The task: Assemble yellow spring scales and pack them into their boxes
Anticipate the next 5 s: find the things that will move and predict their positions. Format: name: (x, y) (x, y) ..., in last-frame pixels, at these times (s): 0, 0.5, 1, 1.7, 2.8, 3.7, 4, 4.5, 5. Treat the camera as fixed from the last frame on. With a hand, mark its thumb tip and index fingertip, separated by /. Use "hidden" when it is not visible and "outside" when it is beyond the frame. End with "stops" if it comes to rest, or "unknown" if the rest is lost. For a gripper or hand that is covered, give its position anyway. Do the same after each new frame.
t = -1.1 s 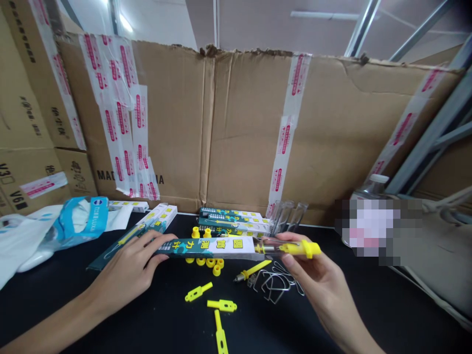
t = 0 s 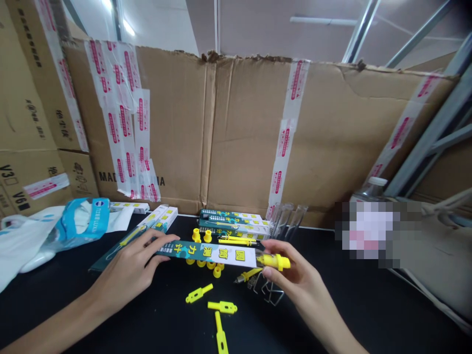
assembled yellow spring scale: (263, 260) (261, 249) (261, 255) (260, 264) hidden hidden hidden hidden hidden
left hand: (164, 250)/(177, 237) (169, 253)/(179, 237) (167, 253)/(179, 239) (166, 253)/(180, 240) (168, 256)/(183, 242) (169, 258)/(183, 243) (167, 260)/(183, 244) (168, 266)/(185, 247) (166, 270)/(182, 251)
right hand: (264, 264)/(263, 247) (272, 254)/(267, 244) (268, 257)/(263, 249) (261, 265)/(265, 257) (262, 261)/(258, 251) (273, 254)/(267, 234) (268, 257)/(261, 246) (273, 251)/(269, 255) (266, 256)/(265, 259)

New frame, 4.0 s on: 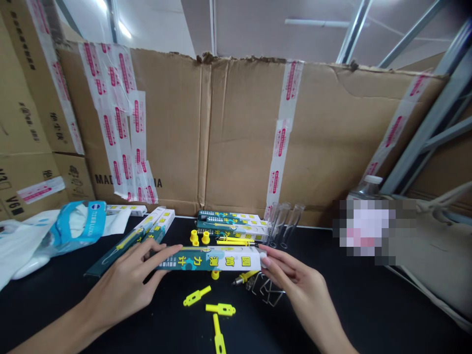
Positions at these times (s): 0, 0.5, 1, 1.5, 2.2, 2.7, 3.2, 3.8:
long teal and white box: (209, 259) (209, 261) (207, 263) (208, 262) (208, 261) (205, 260) (184, 239) (165, 242)
left hand: (163, 263)/(180, 246) (165, 269)/(182, 249) (163, 274)/(180, 253) (166, 272)/(181, 252) (166, 272)/(181, 252) (164, 271)/(177, 253) (163, 261)/(160, 254) (164, 252)/(154, 246)
right hand: (265, 258)/(258, 247) (270, 252)/(266, 256) (263, 257)/(262, 260) (265, 254)/(259, 250) (269, 250)/(260, 242) (264, 265)/(254, 249) (269, 270)/(266, 239) (262, 284)/(248, 278)

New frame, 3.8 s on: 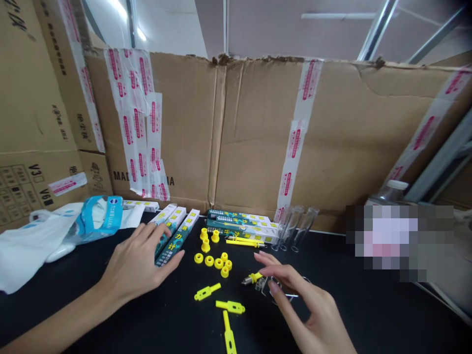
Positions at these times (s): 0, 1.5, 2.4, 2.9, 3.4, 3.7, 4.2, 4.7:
yellow rod with spring: (256, 277) (256, 277) (256, 277) (256, 277) (256, 277) (253, 263) (234, 285) (223, 262)
left hand: (177, 246)/(167, 240) (173, 248)/(180, 226) (162, 248)/(174, 240) (172, 255)/(182, 240) (200, 296)/(214, 285) (209, 286)/(218, 278) (221, 285)/(235, 280) (213, 262)/(220, 264)
right hand: (273, 285)/(259, 277) (273, 291)/(256, 283) (284, 265)/(271, 263) (278, 271)/(266, 271) (274, 274)/(255, 267) (268, 264)/(258, 263) (238, 295)/(235, 286) (257, 284)/(253, 274)

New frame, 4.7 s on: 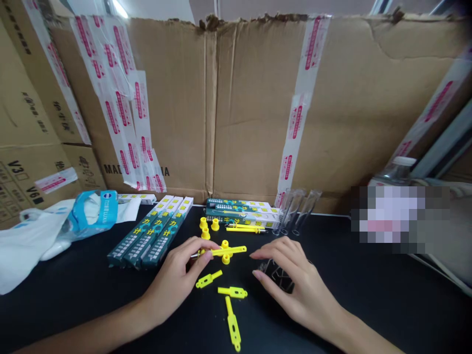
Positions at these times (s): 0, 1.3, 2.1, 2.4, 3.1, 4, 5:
yellow rod with spring: (221, 252) (205, 239) (200, 243) (211, 266) (218, 266) (224, 280) (221, 267)
yellow ring cap: (209, 249) (209, 249) (231, 256) (240, 259) (244, 263) (231, 280) (230, 264)
left hand: (212, 251)/(220, 253) (209, 238)/(210, 245) (210, 243)/(207, 251) (220, 264)/(212, 270) (222, 266)/(219, 275) (230, 294)/(231, 270) (219, 271)/(223, 274)
right hand: (259, 270)/(254, 261) (252, 275)/(241, 271) (215, 247)/(214, 243) (237, 267)/(236, 253) (243, 271)/(245, 264) (237, 290)/(230, 270) (245, 274)/(237, 249)

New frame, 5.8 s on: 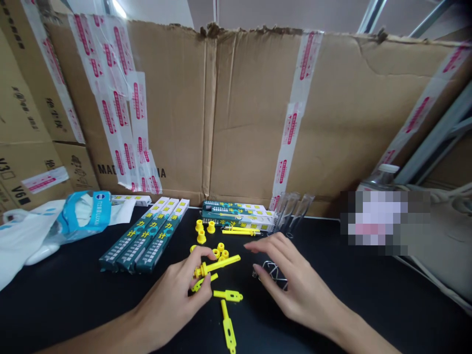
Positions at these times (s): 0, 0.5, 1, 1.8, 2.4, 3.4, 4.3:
yellow rod with spring: (218, 265) (220, 263) (219, 260) (216, 263) (218, 277) (215, 300) (218, 294)
metal wire hook: hidden hidden hidden (289, 251) (240, 285) (240, 287) (246, 277)
left hand: (205, 276)/(214, 264) (212, 268)/(212, 274) (209, 263)/(218, 263) (208, 264)/(216, 266) (219, 278)/(225, 279) (232, 307)/(225, 294) (225, 295)/(226, 295)
right hand: (259, 266)/(246, 250) (274, 266)/(259, 260) (288, 249)/(283, 253) (282, 249)/(282, 254) (248, 273)/(258, 276) (246, 281)/(254, 284) (242, 277)/(233, 269)

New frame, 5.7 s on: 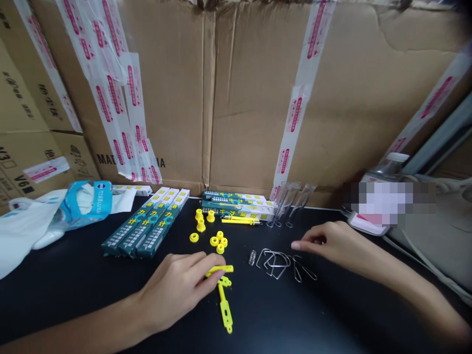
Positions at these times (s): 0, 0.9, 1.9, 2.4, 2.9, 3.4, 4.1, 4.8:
yellow rod with spring: (218, 269) (218, 277) (224, 272) (220, 273) (221, 284) (223, 283) (219, 280) (222, 279)
metal wire hook: hidden (240, 273) (236, 265) (234, 269) (234, 280) (232, 282) (228, 293) (227, 282)
left hand: (221, 272)/(224, 270) (224, 277)/(225, 274) (219, 274)/(230, 264) (214, 270)/(222, 269) (209, 268)/(218, 285) (213, 274)/(218, 288) (221, 281)/(216, 289) (216, 279)/(223, 284)
right hand: (290, 244)/(299, 254) (241, 271)/(250, 271) (241, 265)/(238, 268) (245, 268)/(233, 265) (241, 277)/(230, 267) (243, 289)/(228, 268) (240, 285)/(224, 278) (236, 277)/(226, 282)

